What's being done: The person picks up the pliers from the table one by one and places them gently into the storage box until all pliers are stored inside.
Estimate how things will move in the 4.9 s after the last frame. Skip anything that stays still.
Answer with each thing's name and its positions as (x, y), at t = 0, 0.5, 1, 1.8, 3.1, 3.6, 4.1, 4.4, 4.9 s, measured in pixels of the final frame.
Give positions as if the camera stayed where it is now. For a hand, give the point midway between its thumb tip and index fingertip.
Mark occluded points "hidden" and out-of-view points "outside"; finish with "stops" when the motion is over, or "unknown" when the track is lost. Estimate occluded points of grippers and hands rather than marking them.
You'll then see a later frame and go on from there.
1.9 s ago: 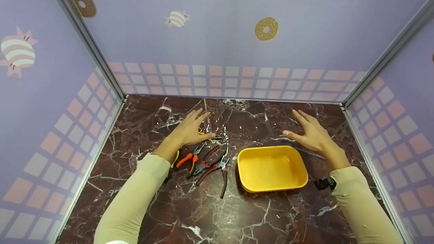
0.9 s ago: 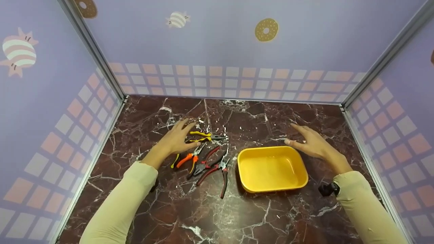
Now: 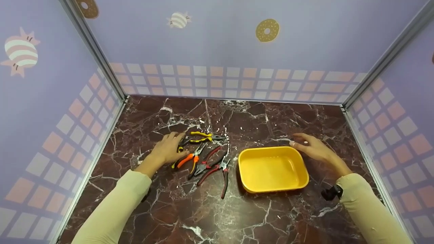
yellow plastic storage box: (273, 169) (273, 169) (273, 169) (273, 169) (272, 161) stops
left hand: (185, 139) (181, 144) (177, 145) (175, 149) (175, 148) (174, 148) (176, 148) (176, 147) (173, 145)
right hand: (289, 137) (290, 142) (289, 148) (289, 150) (291, 143) (292, 146) stops

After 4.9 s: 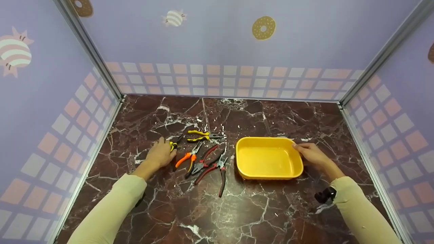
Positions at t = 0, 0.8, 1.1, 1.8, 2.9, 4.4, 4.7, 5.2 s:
yellow and black pliers with dark jaws: (173, 144) (176, 136) (180, 135) (196, 133) (216, 136) (236, 140) (241, 139) (246, 141)
left hand: (170, 145) (174, 137) (179, 136) (194, 135) (215, 137) (234, 141) (239, 140) (243, 141)

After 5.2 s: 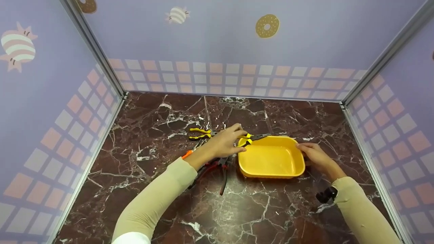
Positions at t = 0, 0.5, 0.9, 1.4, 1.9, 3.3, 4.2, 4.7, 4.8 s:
yellow and black pliers with dark jaws: (248, 139) (255, 141) (259, 142) (264, 147) (264, 149) (263, 155) (261, 158) stops
left hand: (245, 139) (252, 141) (256, 142) (261, 146) (261, 148) (260, 154) (255, 157) stops

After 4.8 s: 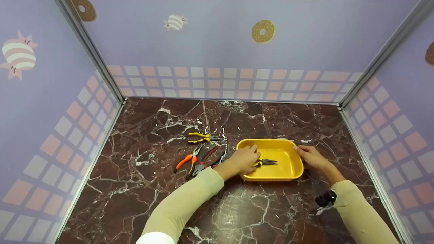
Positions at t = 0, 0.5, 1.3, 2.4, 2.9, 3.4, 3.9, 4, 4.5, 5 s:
left hand: (254, 161) (254, 161) (254, 161) (255, 160) (255, 155) (252, 155) (250, 154) (249, 152) (242, 145) (229, 135)

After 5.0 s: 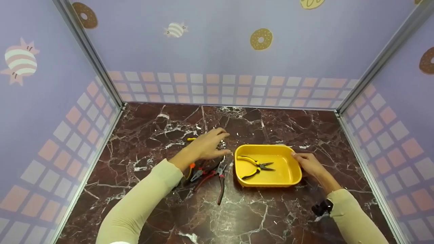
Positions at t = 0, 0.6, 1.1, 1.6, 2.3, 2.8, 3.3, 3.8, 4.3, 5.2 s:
yellow and black pliers with shiny jaws: (194, 140) (194, 140) (194, 140) (194, 140) (194, 140) (206, 141) stops
left hand: (227, 141) (209, 135) (203, 135) (201, 138) stops

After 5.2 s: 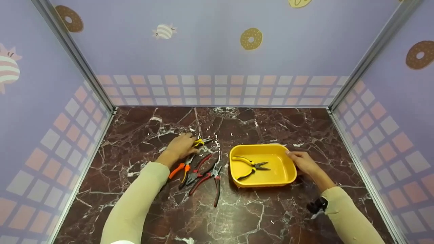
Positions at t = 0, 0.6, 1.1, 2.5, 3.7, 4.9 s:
yellow and black pliers with shiny jaws: (199, 142) (199, 142) (205, 141) (216, 140) (229, 147) (245, 151)
left hand: (195, 143) (195, 141) (200, 140) (211, 140) (226, 146) (239, 151)

